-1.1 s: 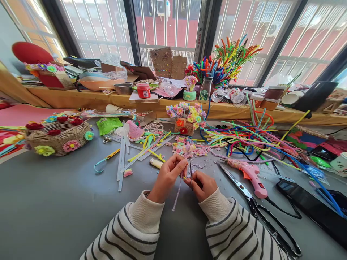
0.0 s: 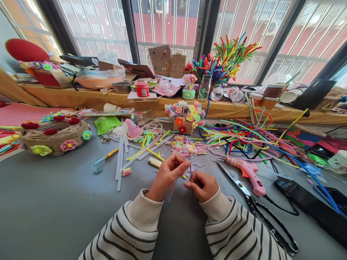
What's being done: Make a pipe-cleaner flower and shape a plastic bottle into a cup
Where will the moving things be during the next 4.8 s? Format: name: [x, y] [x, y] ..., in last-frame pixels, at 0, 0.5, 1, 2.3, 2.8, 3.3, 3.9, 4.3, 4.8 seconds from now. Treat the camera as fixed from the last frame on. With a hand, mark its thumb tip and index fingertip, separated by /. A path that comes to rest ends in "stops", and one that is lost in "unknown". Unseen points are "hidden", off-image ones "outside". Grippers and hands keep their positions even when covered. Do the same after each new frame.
pink and cream pipe-cleaner flower: [184, 152] [185, 152] [185, 151] [184, 151] [184, 151] [184, 151] [183, 150] [179, 147] [171, 132]
left hand: [190, 163]/[182, 167] [188, 162]/[186, 169] [187, 160]/[187, 168] [186, 160]/[185, 168] [186, 160]/[186, 168] [186, 160]/[185, 169] [186, 159]/[186, 165] [177, 154]/[179, 158] [174, 143]/[175, 141]

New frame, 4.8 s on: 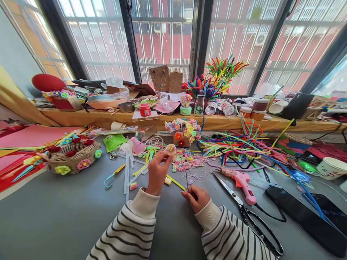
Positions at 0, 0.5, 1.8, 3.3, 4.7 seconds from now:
small silver scissors: [187, 184] [184, 185] [183, 186] [201, 175] [207, 173]
pink and cream pipe-cleaner flower: [171, 149] [171, 119] hidden hidden hidden
lilac and cream pipe-cleaner flower: hidden hidden hidden [164, 170] [189, 200]
left hand: [174, 159]/[174, 157] [176, 123]/[174, 125] [183, 124]/[182, 125] [177, 168]/[177, 169] [170, 169]/[172, 163]
right hand: [183, 191]/[190, 200] [181, 192]/[188, 200] [179, 194]/[188, 201] [198, 181]/[194, 190] [203, 178]/[200, 187]

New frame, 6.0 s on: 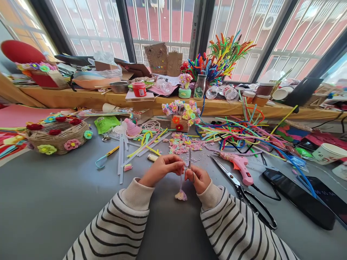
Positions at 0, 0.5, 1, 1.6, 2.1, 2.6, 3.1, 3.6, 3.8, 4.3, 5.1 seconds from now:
lilac and cream pipe-cleaner flower: [181, 195] [168, 201] [169, 200] [168, 199] [170, 201] [169, 200] [171, 203] [170, 203] [171, 199] [171, 143] [172, 97]
left hand: [184, 164]/[183, 167] [186, 169]/[184, 172] [185, 167]/[184, 170] [184, 165]/[183, 169] [185, 166]/[183, 169] [185, 167]/[184, 170] [184, 165]/[186, 169] [184, 165]/[187, 170] [184, 167]/[184, 171] [172, 132]/[174, 132] [181, 110]/[182, 111]

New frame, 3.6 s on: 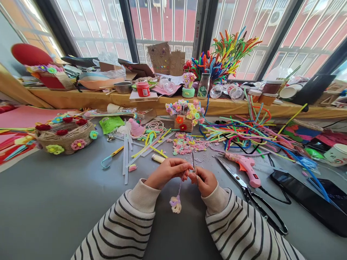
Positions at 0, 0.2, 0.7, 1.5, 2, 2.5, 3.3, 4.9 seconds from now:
lilac and cream pipe-cleaner flower: [176, 204] [176, 200] [176, 143] [175, 96] hidden hidden hidden hidden
left hand: [189, 166]/[192, 170] [190, 168]/[190, 171] [176, 132]/[178, 132] [185, 109]/[186, 110] [187, 116]/[194, 111] [185, 116]/[192, 116] [168, 97]/[170, 93] [186, 113]/[185, 116]
right hand: [189, 173]/[195, 183] [189, 173]/[196, 182] [193, 170]/[193, 182] [189, 173]/[191, 185] stops

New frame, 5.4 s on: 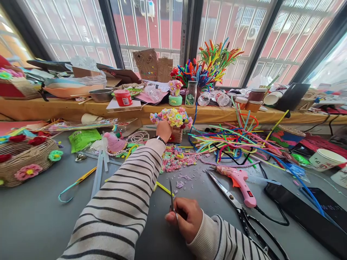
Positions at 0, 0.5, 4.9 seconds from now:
small silver scissors: [172, 199] [172, 199] [185, 187]
right hand: [166, 214]/[179, 219] [165, 213]/[180, 218] [205, 180]/[198, 173]

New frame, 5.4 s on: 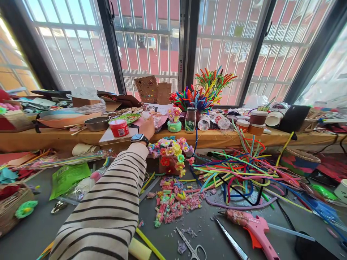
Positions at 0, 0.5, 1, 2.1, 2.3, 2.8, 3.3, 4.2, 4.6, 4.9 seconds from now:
clear plastic bottle with red-lettered label: [146, 116] [152, 113] [141, 117] outside outside outside outside outside outside outside
left hand: [155, 127]/[154, 118] [150, 127]/[155, 118] [132, 160]/[137, 142] outside outside outside outside outside outside/[163, 250] outside

